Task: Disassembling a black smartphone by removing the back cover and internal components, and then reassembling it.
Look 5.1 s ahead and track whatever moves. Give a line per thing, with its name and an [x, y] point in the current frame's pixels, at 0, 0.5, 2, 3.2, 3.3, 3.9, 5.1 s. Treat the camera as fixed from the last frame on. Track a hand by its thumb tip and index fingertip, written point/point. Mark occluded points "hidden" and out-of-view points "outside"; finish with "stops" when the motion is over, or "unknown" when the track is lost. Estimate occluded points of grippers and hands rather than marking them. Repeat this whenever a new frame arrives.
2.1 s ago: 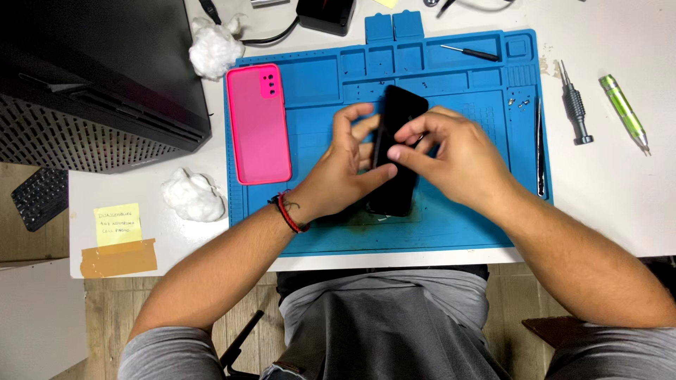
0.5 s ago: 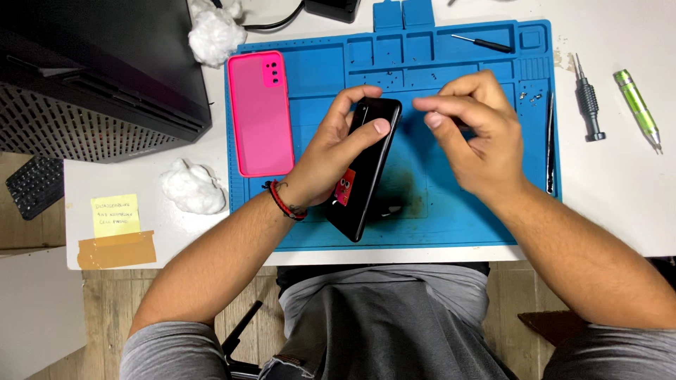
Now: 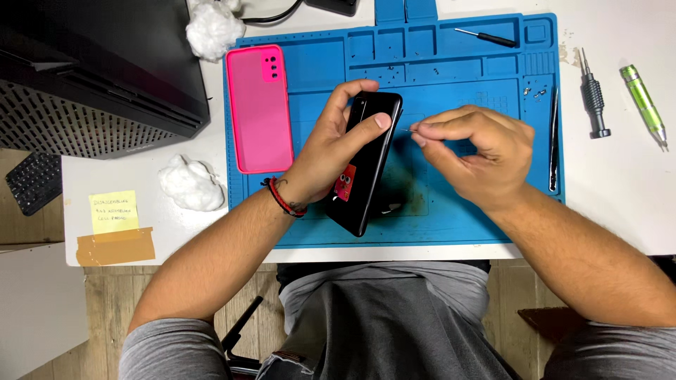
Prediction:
black smartphone: [364, 164] [365, 163] [358, 146] [377, 160] stops
SIM ejector pin: [410, 131] [405, 130] [472, 66] [457, 46] stops
black SIM card tray: hidden hidden hidden hidden hidden [409, 121] [363, 62]
left hand: [383, 116]/[378, 87] [385, 120]/[376, 86] [365, 101]/[343, 79] [366, 121]/[362, 99] [367, 123]/[363, 102] [367, 121]/[361, 101] [361, 131]/[363, 102]
right hand: [414, 130]/[420, 132] [413, 125]/[416, 131] [479, 66]/[478, 60] [415, 115]/[409, 118] [414, 118]/[413, 122] [417, 117]/[406, 115] [382, 51]/[385, 40]

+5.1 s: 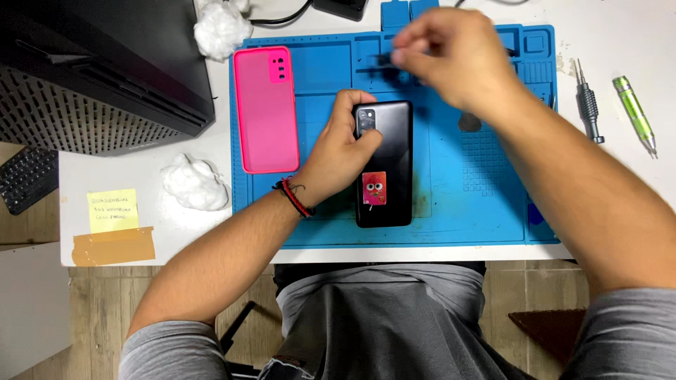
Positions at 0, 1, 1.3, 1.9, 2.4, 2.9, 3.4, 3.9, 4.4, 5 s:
black smartphone: [383, 164] [378, 141] [371, 144] [369, 156] [370, 157] [371, 159] [383, 164] [391, 166] stops
black SIM card tray: [378, 65] [332, 60] stops
metal pry pick: [470, 122] [470, 122] [471, 123] [437, 112] [430, 111] [422, 111] [433, 119] [432, 114] [426, 117] [423, 124]
left hand: [370, 134]/[372, 105] [371, 106]/[361, 78] [356, 105]/[367, 65] [383, 105]/[382, 83] [386, 109]/[384, 84] [381, 104]/[390, 87] [393, 115]/[392, 89] stops
right hand: [394, 56]/[397, 46] [473, 69]/[469, 63] [476, 140]/[472, 114] [422, 119]/[416, 109] [411, 121]/[409, 110] [423, 116]/[425, 110] [439, 102]/[441, 135] [443, 97]/[439, 124] [434, 110]/[429, 98] [431, 111]/[433, 140]

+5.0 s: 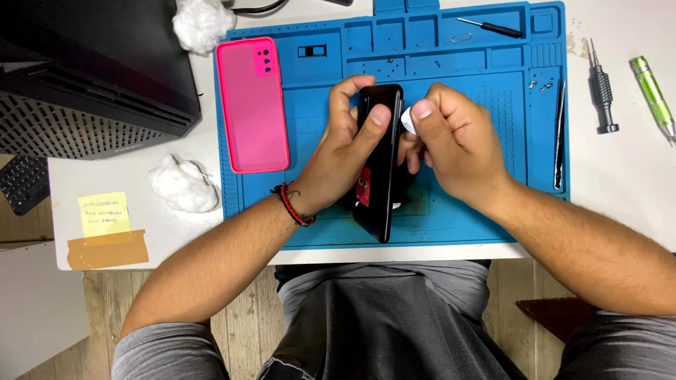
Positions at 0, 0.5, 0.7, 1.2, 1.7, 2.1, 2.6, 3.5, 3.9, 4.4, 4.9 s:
black smartphone: [379, 163] [379, 163] [379, 163] [375, 161] [373, 151] [375, 122] [355, 109] [350, 108] [360, 91] [352, 92] [344, 88]
metal pry pick: [410, 119] [407, 118] [408, 119] [395, 123] [388, 134] [382, 141] [366, 169] [369, 171] [391, 142] [381, 160] [378, 165]
left hand: [381, 114]/[375, 83] [381, 114]/[375, 85] [383, 116]/[375, 84] [370, 100]/[385, 78] [384, 87]/[387, 61] [384, 57]/[382, 32] [349, 45]/[343, 17] [365, 63]/[320, 30] [392, 83]/[373, 56] [360, 66]/[360, 48] [354, 66]/[345, 34]
right hand: [419, 105]/[423, 135] [415, 101]/[420, 135] [412, 104]/[417, 136] [402, 109]/[404, 145] [393, 118]/[391, 150] [381, 129]/[380, 166] [367, 162]/[377, 190] [370, 164]/[384, 189] [391, 130]/[399, 158] [384, 150]/[393, 177] [378, 155]/[392, 181]

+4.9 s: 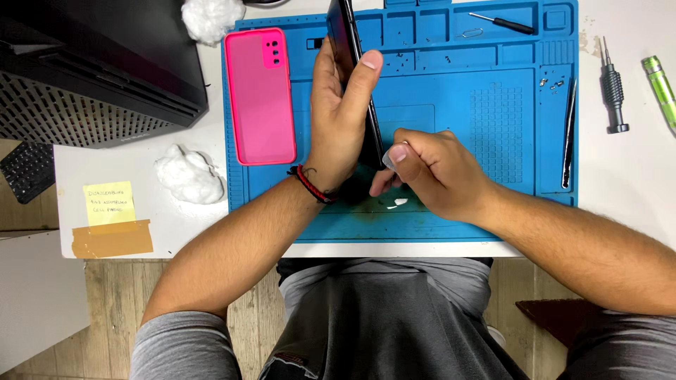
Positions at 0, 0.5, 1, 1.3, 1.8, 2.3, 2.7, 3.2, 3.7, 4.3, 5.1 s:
black smartphone: [357, 80] [353, 79] [348, 78] [343, 78] [342, 82] [331, 80] [330, 83] [315, 90] [311, 88] [322, 80] [320, 81]
left hand: [369, 58]/[360, 25] [369, 54]/[351, 15] [378, 60]/[314, 15] [356, 53]/[323, 14] [346, 55]/[321, 24] [311, 47]/[366, 43] [300, 57]/[376, 39] [288, 79]/[352, 75] [297, 81]/[327, 87] [286, 74]/[328, 34] [299, 67]/[330, 45]
right hand: [391, 149]/[402, 176] [392, 144]/[403, 176] [397, 145]/[418, 162] [388, 151]/[394, 164] [382, 165]/[393, 172] [374, 161]/[380, 157] [370, 174]/[383, 164] [370, 172]/[381, 171] [363, 168]/[374, 170] [367, 159]/[377, 155] [377, 148]/[384, 151]

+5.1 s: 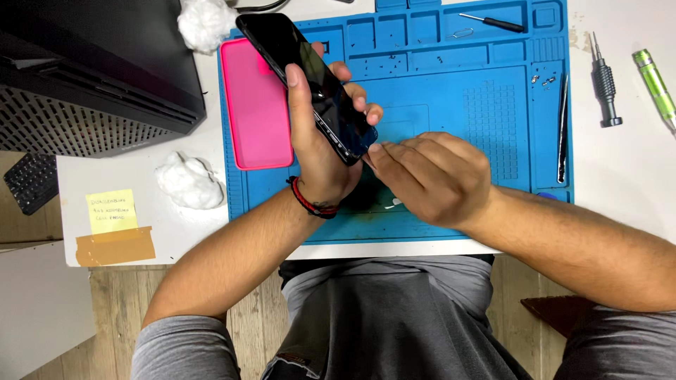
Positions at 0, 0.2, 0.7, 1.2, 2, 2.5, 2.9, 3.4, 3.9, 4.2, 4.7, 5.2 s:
black smartphone: [312, 87] [314, 85] [320, 81] [323, 79] [320, 83] [340, 70] [400, 94] [406, 141] [414, 136] [386, 83] [381, 108] [382, 112]
metal pry pick: hidden hidden hidden hidden hidden hidden [463, 74] [473, 80] [477, 54] [480, 34] hidden hidden
left hand: [290, 74]/[321, 52] [288, 73]/[329, 46] [283, 63]/[345, 38] [285, 58]/[346, 36] [279, 68]/[337, 38] [350, 59]/[363, 64] [416, 122]/[390, 62] [411, 169]/[400, 101] [412, 173]/[418, 85] [376, 84]/[399, 58] [377, 76]/[387, 60] [380, 79]/[387, 76]
right hand: [370, 150]/[376, 153] [368, 156]/[371, 150] [390, 142]/[395, 134] [397, 134]/[400, 133] [387, 125]/[397, 134] [473, 41]/[473, 39] [468, 74]/[463, 65] [478, 79]/[479, 75] [457, 75]/[435, 82] [478, 33]/outside [446, 60]/[439, 67] [440, 74]/[424, 95]

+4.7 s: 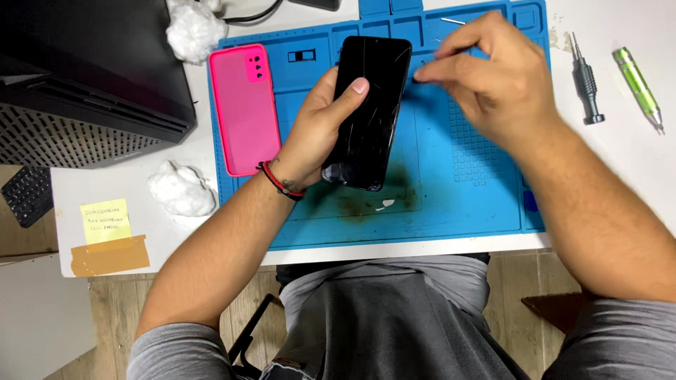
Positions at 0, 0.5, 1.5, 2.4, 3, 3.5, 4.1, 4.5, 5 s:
black smartphone: [368, 113] [368, 116] [405, 124] [385, 122] [387, 123] [373, 107] [362, 104] [350, 93] [341, 89]
metal pry pick: hidden hidden hidden [426, 75] [424, 75] [381, 128] [370, 143] [362, 162] [362, 163]
left hand: [361, 82]/[372, 66] [364, 85]/[372, 82] [354, 127]/[374, 135] [381, 92]/[380, 117] [383, 95]/[377, 114] [362, 72]/[372, 98] [350, 68]/[363, 91] [359, 70]/[354, 93] [357, 73]/[347, 76]
right hand: [428, 64]/[421, 71] [422, 78]/[408, 99] [451, 63]/[452, 83] [439, 49]/[435, 91] [441, 56]/[430, 88] [382, 112]/[389, 143] [367, 128]/[380, 156] [357, 150]/[369, 177] [366, 154]/[390, 167]

